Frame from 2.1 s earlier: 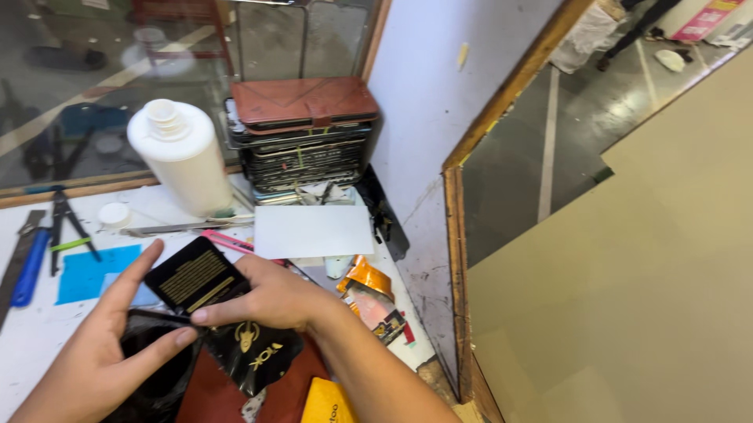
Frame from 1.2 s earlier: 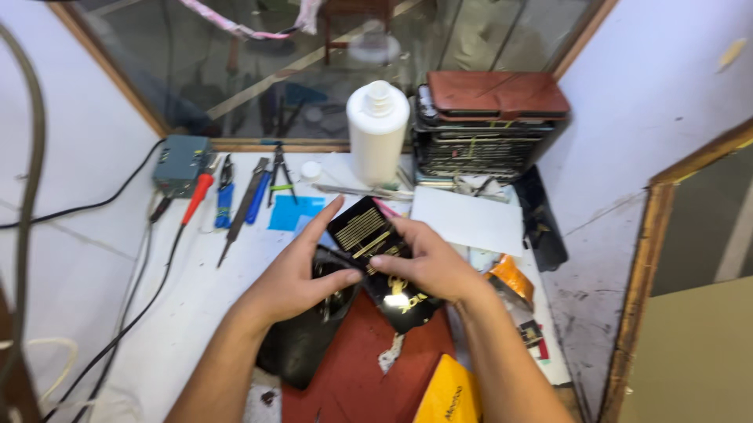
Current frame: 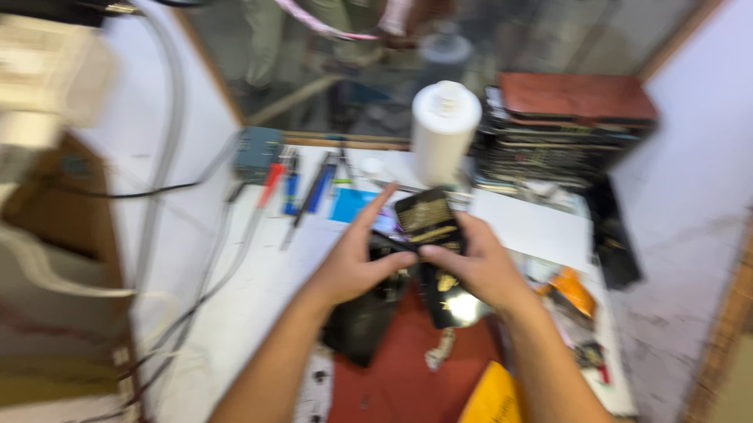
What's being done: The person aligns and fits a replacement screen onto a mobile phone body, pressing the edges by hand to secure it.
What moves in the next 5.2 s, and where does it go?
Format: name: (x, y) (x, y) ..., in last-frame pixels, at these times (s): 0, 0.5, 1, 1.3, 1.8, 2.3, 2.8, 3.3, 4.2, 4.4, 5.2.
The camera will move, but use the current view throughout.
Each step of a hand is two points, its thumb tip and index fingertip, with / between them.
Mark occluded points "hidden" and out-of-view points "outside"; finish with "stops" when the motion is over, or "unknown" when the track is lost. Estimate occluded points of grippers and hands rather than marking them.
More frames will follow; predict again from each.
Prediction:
black smartphone with smudged screen: (367, 300) (360, 309) (357, 308) (359, 311) (357, 322) (368, 307) (367, 313) (359, 323) (362, 309) (356, 312) (364, 307)
black plastic sheet with gold print: (439, 258) (440, 267) (430, 262) (432, 265) (434, 273) (435, 259) (436, 262) (435, 273) (430, 263) (426, 263) (432, 255)
left hand: (414, 264)/(396, 188) (408, 277)/(398, 198) (404, 270)/(388, 192) (408, 275)/(394, 195) (408, 284)/(397, 205) (408, 263)/(380, 189) (412, 268)/(388, 193) (413, 285)/(399, 206) (407, 276)/(386, 192) (404, 276)/(384, 193) (408, 265)/(378, 188)
right hand: (425, 255)/(419, 226) (423, 265)/(416, 238) (415, 259)/(410, 236) (418, 264)/(409, 235) (418, 273)/(408, 246) (419, 252)/(417, 224) (421, 258)/(416, 230) (420, 270)/(413, 242) (415, 259)/(410, 237) (413, 259)/(406, 236) (419, 250)/(414, 224)

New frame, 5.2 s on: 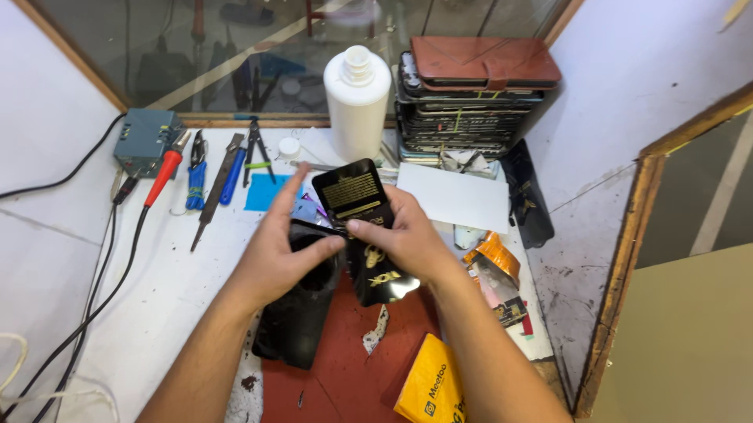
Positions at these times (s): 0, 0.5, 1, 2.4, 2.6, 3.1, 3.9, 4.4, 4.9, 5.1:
black smartphone with smudged screen: (299, 294) (293, 307) (297, 303) (303, 271) (303, 263) (301, 264) (297, 275) (299, 288) (298, 243) (294, 210)
black plastic sheet with gold print: (366, 231) (365, 246) (366, 242) (375, 226) (372, 217) (369, 219) (371, 230) (377, 245) (382, 217) (392, 202)
left hand: (341, 244)/(303, 166) (344, 265)/(328, 183) (347, 261)/(325, 179) (328, 236)/(334, 213) (321, 222)/(326, 207) (319, 223)/(328, 207) (326, 239)/(331, 232) (334, 261)/(343, 249) (312, 222)/(297, 190) (237, 169)/(211, 146)
right hand: (351, 228)/(346, 201) (349, 246)/(337, 219) (349, 240)/(339, 216) (357, 223)/(355, 213) (356, 210)/(357, 199) (354, 210)/(353, 199) (351, 228)/(350, 214) (359, 246)/(351, 229) (367, 211)/(364, 197) (378, 186)/(378, 178)

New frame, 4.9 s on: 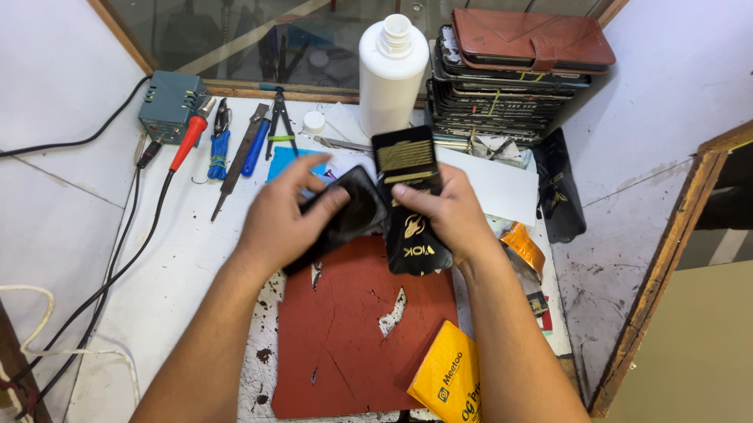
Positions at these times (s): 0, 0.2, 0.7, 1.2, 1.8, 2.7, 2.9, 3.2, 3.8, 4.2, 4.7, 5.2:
black smartphone with smudged screen: (324, 221) (323, 187) (288, 171) (290, 175) (257, 162) (301, 195) (312, 200) (307, 199) (305, 202) (313, 210) (315, 211) (321, 215)
black plastic sheet with gold print: (412, 201) (424, 186) (399, 190) (403, 201) (387, 218) (366, 206) (366, 206) (366, 209) (361, 221) (360, 221) (361, 216) (367, 204)
left hand: (339, 201)/(325, 166) (269, 139)/(243, 114) (271, 152)/(293, 124) (288, 159)/(304, 141) (251, 141)/(248, 134) (298, 161)/(297, 132) (298, 160)/(313, 146) (289, 157)/(308, 144) (291, 160)/(305, 141) (309, 174)/(316, 144) (312, 170)/(327, 154) (318, 175)/(333, 165)
right hand: (397, 193)/(394, 179) (412, 168)/(412, 159) (388, 180)/(386, 168) (387, 194)/(386, 181) (371, 218)/(370, 206) (364, 207)/(359, 194) (363, 207)/(358, 195) (363, 206)/(353, 198) (360, 215)/(353, 208) (359, 214)/(352, 206) (357, 205)/(359, 198) (361, 199)/(364, 187)

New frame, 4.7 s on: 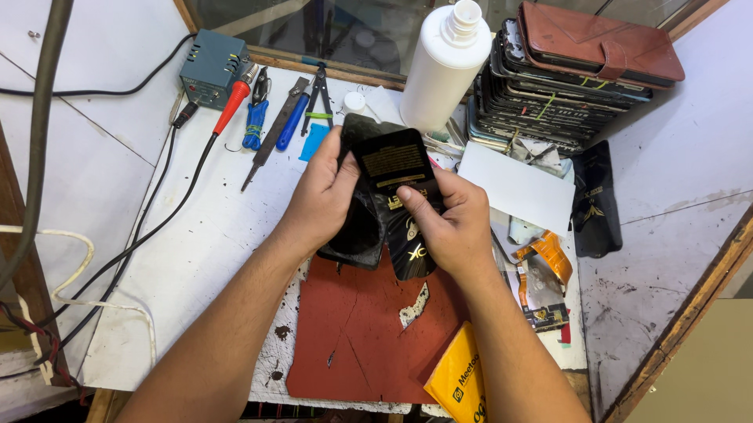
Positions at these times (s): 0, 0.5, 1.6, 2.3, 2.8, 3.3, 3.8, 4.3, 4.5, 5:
black smartphone with smudged screen: (359, 192) (365, 196) (347, 180) (307, 152) (300, 146) (343, 171) (357, 185) stops
black plastic sheet with gold print: (404, 202) (412, 190) (393, 182) (397, 192) (394, 181) (431, 140) (418, 144) (396, 161) (392, 164) (393, 174)
left hand: (363, 148)/(378, 133) (370, 154)/(383, 145) (331, 131)/(351, 131) (281, 106)/(294, 113) (271, 107)/(282, 95) (328, 126)/(345, 118) (351, 140)/(365, 139) (353, 143)/(368, 135) (350, 143)/(366, 139) (341, 138)/(359, 139)
right hand: (402, 191)/(403, 184) (408, 185)/(411, 173) (401, 216)/(405, 227) (409, 227)/(411, 237) (411, 209)/(412, 217) (423, 180)/(417, 189) (412, 185)/(407, 188) (402, 199)/(404, 208) (402, 202)/(411, 220) (400, 210)/(405, 227)

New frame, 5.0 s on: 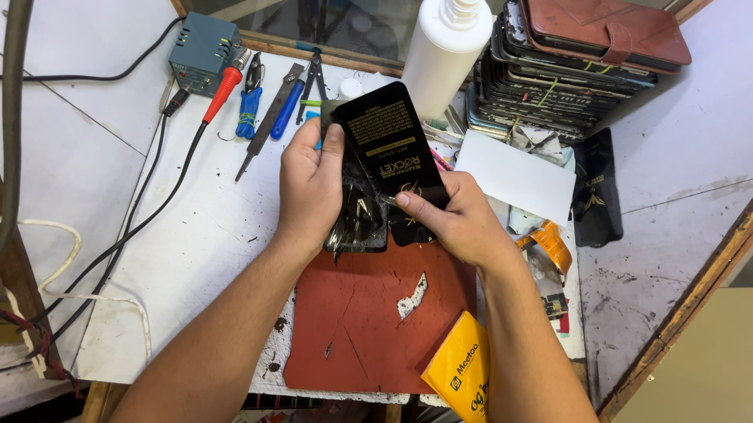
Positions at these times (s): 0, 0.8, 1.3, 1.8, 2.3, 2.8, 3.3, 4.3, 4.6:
black smartphone with smudged screen: (354, 175) (342, 164) (372, 145) (381, 136) (378, 133) (368, 198) (352, 172) (382, 127) (418, 138)
black plastic sheet with gold print: (393, 162) (395, 168) (431, 163) (437, 157) (438, 156) (425, 205) (470, 171) (452, 210) (452, 210)
left hand: (339, 124)/(358, 126) (322, 115)/(343, 116) (318, 115)/(352, 118) (333, 134)/(360, 113) (344, 142)/(357, 120) (349, 136)/(355, 118) (318, 117)/(321, 110) (331, 132)/(309, 76) (343, 134)/(345, 100)
right hand: (400, 200)/(405, 217) (398, 207)/(405, 221) (429, 163)/(418, 155) (440, 153)/(430, 152) (439, 152)/(429, 153) (410, 183)/(400, 168) (469, 143)/(469, 134) (439, 154)/(451, 125) (457, 153)/(474, 129)

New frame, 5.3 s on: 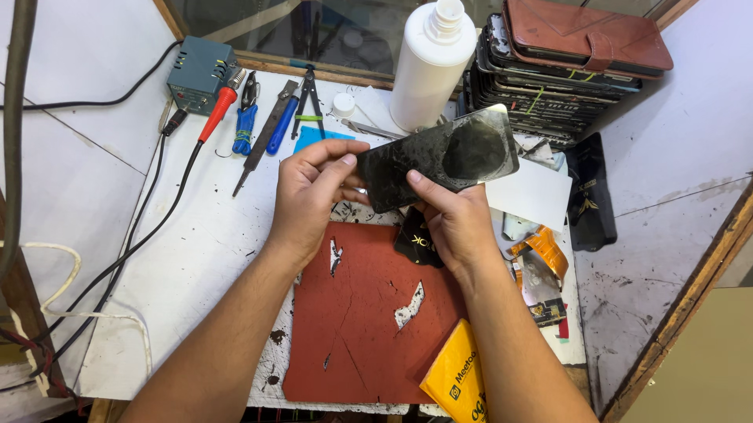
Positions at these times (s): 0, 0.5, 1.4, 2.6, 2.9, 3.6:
black smartphone with smudged screen: (435, 157) (437, 164) (433, 168) (382, 136) (390, 182) (404, 248)
white rectangular paper sheet: (524, 192) (524, 192) (524, 192) (524, 192) (507, 177) (436, 199)
left hand: (349, 159)/(369, 150) (364, 174)/(370, 179) (364, 169)/(364, 181) (299, 128)/(316, 143) (327, 141)/(345, 152) (392, 203)/(393, 172)
right hand: (414, 176)/(421, 150) (391, 191)/(396, 174) (386, 192)/(390, 186) (450, 189)/(458, 154) (495, 200)/(511, 151) (434, 189)/(420, 171)

